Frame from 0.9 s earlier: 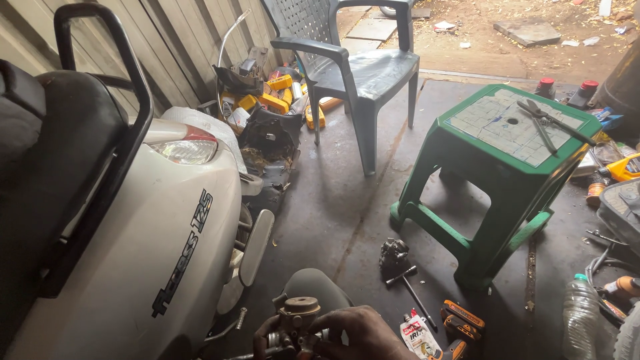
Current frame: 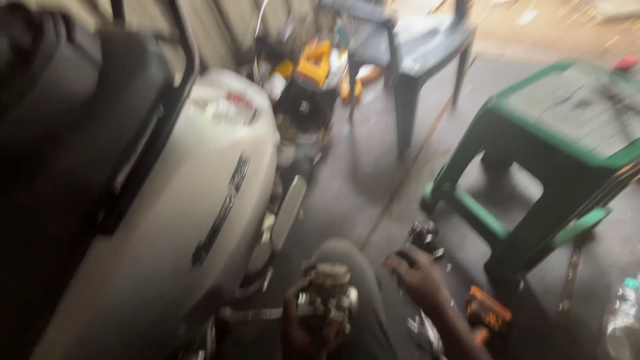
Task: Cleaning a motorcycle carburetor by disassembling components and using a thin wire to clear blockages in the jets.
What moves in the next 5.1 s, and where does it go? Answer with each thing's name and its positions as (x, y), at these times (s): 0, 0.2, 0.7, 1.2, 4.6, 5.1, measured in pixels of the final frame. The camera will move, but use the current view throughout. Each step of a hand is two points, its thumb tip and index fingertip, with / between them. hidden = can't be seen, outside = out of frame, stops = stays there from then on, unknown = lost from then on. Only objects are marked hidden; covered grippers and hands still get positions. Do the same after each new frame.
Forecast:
metal carburetor: (321, 320) (322, 318) (319, 306) (314, 308) hidden hidden
right hand: (382, 269)/(379, 264) (401, 287)/(396, 281) (390, 270)/(382, 263) (408, 259)/(385, 245) unknown

